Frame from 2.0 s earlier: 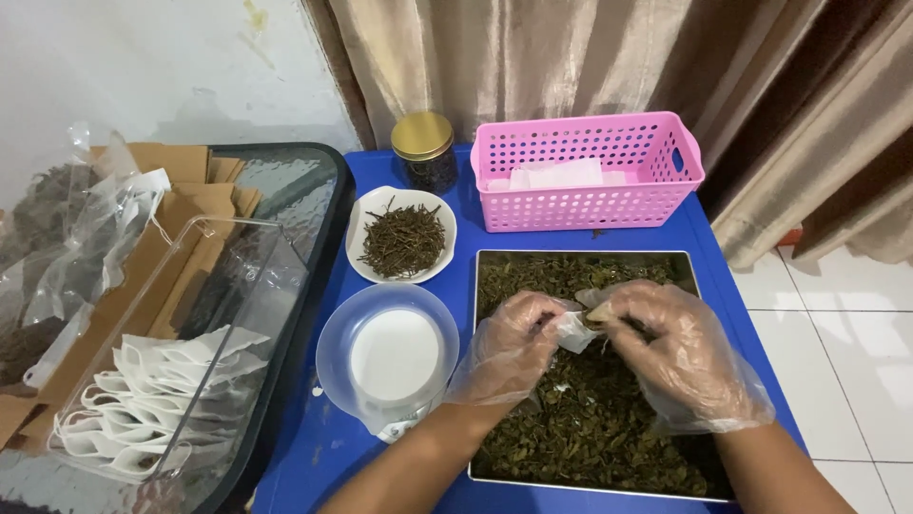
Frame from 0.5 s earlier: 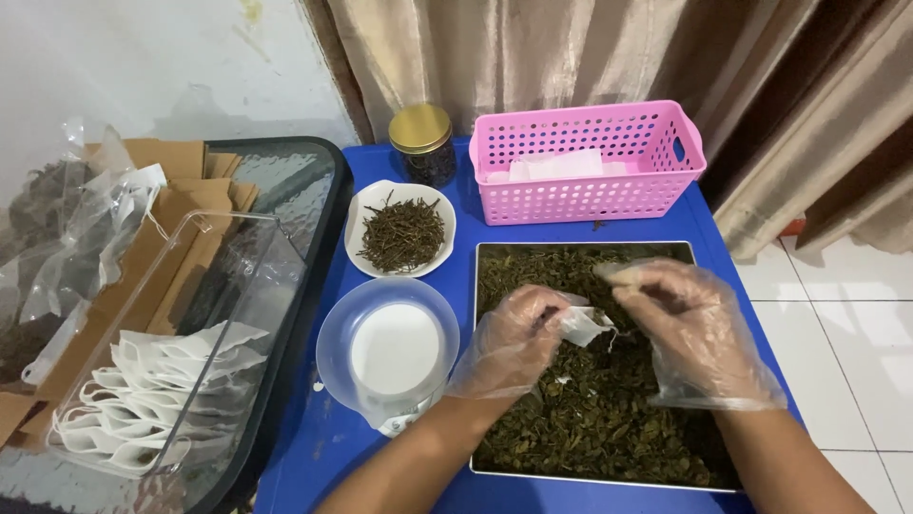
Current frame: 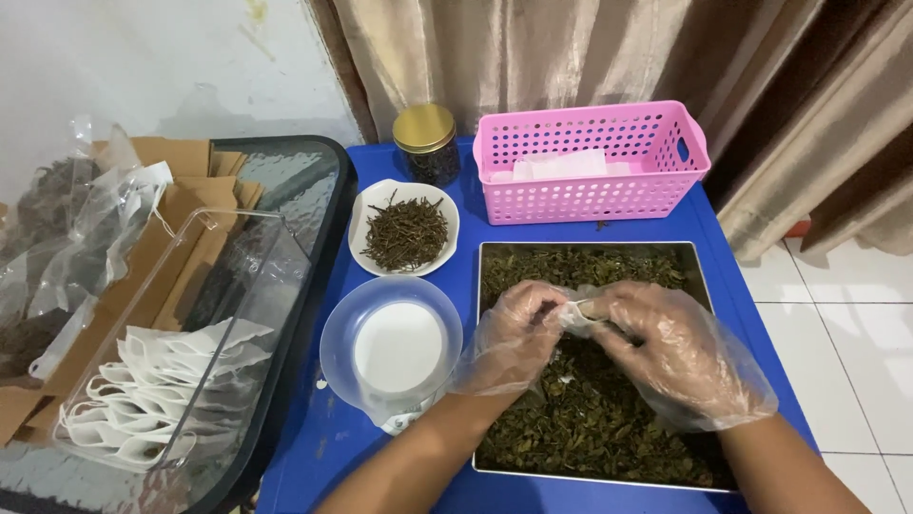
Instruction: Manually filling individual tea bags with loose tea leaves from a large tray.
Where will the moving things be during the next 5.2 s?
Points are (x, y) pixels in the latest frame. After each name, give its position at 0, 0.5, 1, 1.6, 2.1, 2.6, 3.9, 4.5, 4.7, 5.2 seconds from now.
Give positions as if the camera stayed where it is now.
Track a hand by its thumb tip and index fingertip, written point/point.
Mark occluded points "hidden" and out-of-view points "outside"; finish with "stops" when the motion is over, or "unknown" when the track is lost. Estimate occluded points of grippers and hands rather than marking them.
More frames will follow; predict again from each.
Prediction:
white drawstring tea bag: (575, 317) (581, 318) (585, 314) (565, 303) (557, 297) (557, 298) (574, 309) (586, 323) stops
pinch of dried green tea leaves: hidden hidden hidden hidden hidden hidden (621, 278) (606, 290) (599, 294) (607, 296)
left hand: (568, 309)/(569, 307) (571, 311)/(573, 311) (556, 311)/(566, 307) (543, 296)/(549, 297) (546, 292)/(547, 289) (530, 293)/(532, 289) (553, 300)/(556, 301) (565, 314)/(567, 314) stops
right hand: (591, 326)/(588, 313) (596, 321)/(590, 311) (614, 313)/(607, 304) (600, 327)/(605, 331) (593, 341)/(579, 332) (598, 326)/(589, 314) (629, 292)/(620, 280) (620, 307)/(608, 279) (611, 309)/(600, 280) (614, 306)/(602, 287)

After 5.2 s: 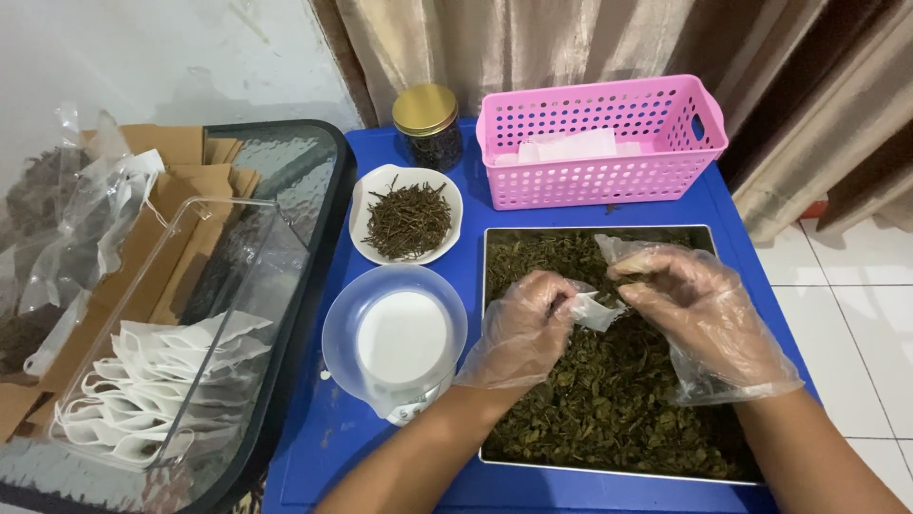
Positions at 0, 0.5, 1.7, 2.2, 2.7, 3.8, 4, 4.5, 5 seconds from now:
white drawstring tea bag: (595, 313) (593, 311) (580, 313) (583, 319) (580, 313) (581, 309) (583, 306) (567, 297) (576, 306)
pinch of dried green tea leaves: (618, 283) (611, 293) (598, 293) (598, 302) hidden hidden hidden hidden hidden
left hand: (576, 297)/(577, 300) (575, 300)/(580, 301) (570, 313)/(582, 297) (575, 315)/(588, 297) (572, 302)/(582, 298) (565, 308)/(584, 293) (566, 302)/(579, 291) (547, 291)/(552, 281) (568, 302)/(576, 293)
right hand: (625, 293)/(613, 273) (613, 306)/(605, 272) (613, 299)/(595, 281) (606, 309)/(590, 287) (632, 287)/(626, 263) (613, 304)/(600, 289) (633, 290)/(625, 268) (610, 313)/(601, 302) (594, 321)/(594, 288)

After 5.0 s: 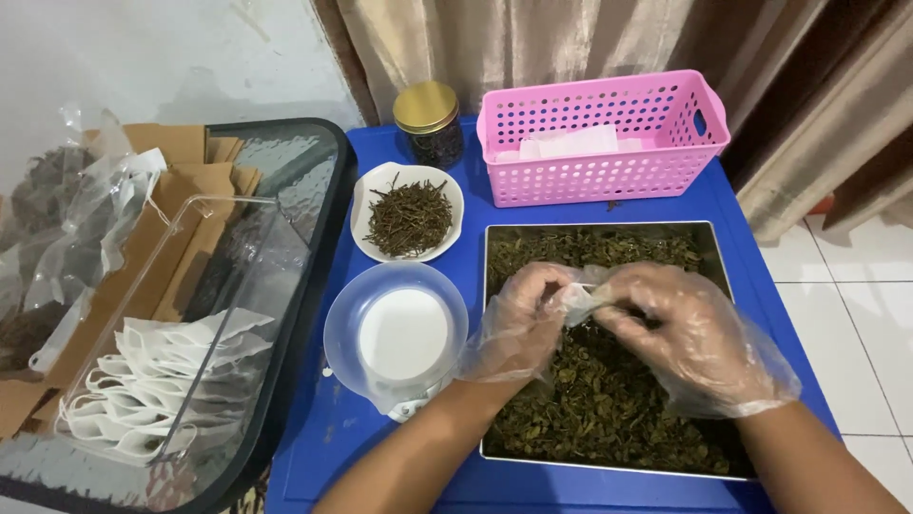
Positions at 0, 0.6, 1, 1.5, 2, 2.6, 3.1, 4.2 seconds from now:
white drawstring tea bag: (576, 303) (593, 292) (590, 294) (588, 299) (622, 264) (425, 320) (384, 333) (384, 333)
left hand: (569, 298)/(576, 290) (592, 314)/(595, 283) (588, 316)/(601, 298) (590, 318)/(602, 295) (602, 361)/(601, 305) (626, 411)/(627, 420) (619, 340)/(628, 347) (578, 382)/(581, 375)
right hand: (594, 318)/(593, 285) (632, 288)/(617, 274) (621, 307)/(607, 290) (613, 307)/(598, 288) (631, 271)/(633, 276) (403, 309)/(392, 301) (513, 286)/(523, 294) (535, 293)/(553, 295)

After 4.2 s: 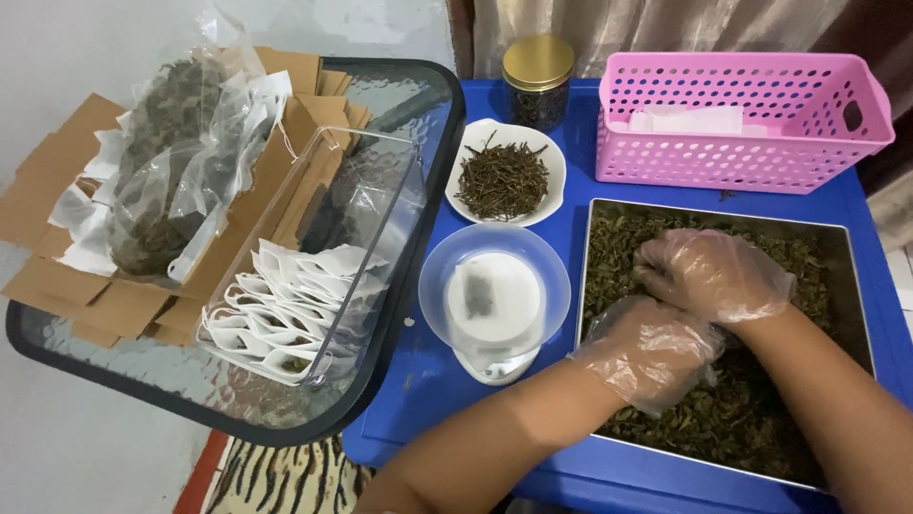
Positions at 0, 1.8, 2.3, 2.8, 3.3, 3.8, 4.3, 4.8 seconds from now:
white drawstring tea bag: (478, 293) (621, 283) (755, 316) (708, 288) (717, 286) (672, 266) (672, 267) (703, 288)
left hand: (674, 370)/(678, 364) (648, 305)/(681, 311) (771, 358)/(762, 253) (710, 309)/(729, 296) (722, 311)/(740, 300) (700, 266)/(676, 281) (698, 267)/(686, 268) (735, 299)/(717, 307)
right hand: (639, 274)/(656, 279) (642, 265)/(608, 245) (787, 284)/(776, 301) (733, 294)/(712, 280) (769, 294)/(740, 286) (698, 361)/(680, 338) (707, 330)/(696, 325) (771, 272)/(772, 248)

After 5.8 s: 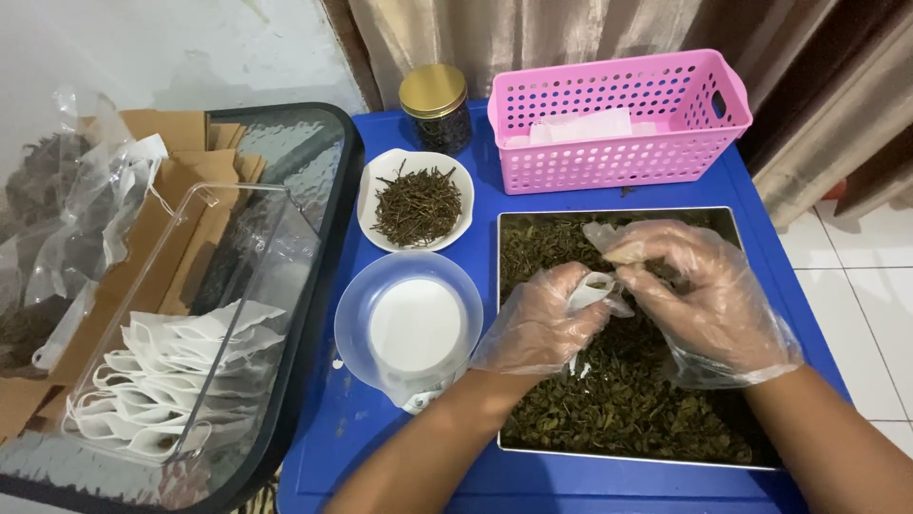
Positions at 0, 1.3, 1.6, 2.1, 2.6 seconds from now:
white drawstring tea bag: (589, 291) (643, 249) (470, 311) (408, 310) (408, 310)
left hand: (613, 302)/(607, 306) (619, 360)/(614, 279) (619, 363)/(607, 318) (621, 357)/(608, 323) (596, 384)/(609, 353)
right hand: (617, 271)/(606, 252) (666, 232)/(640, 237) (464, 312)/(438, 306) (538, 298)/(553, 293) (570, 305)/(596, 321)

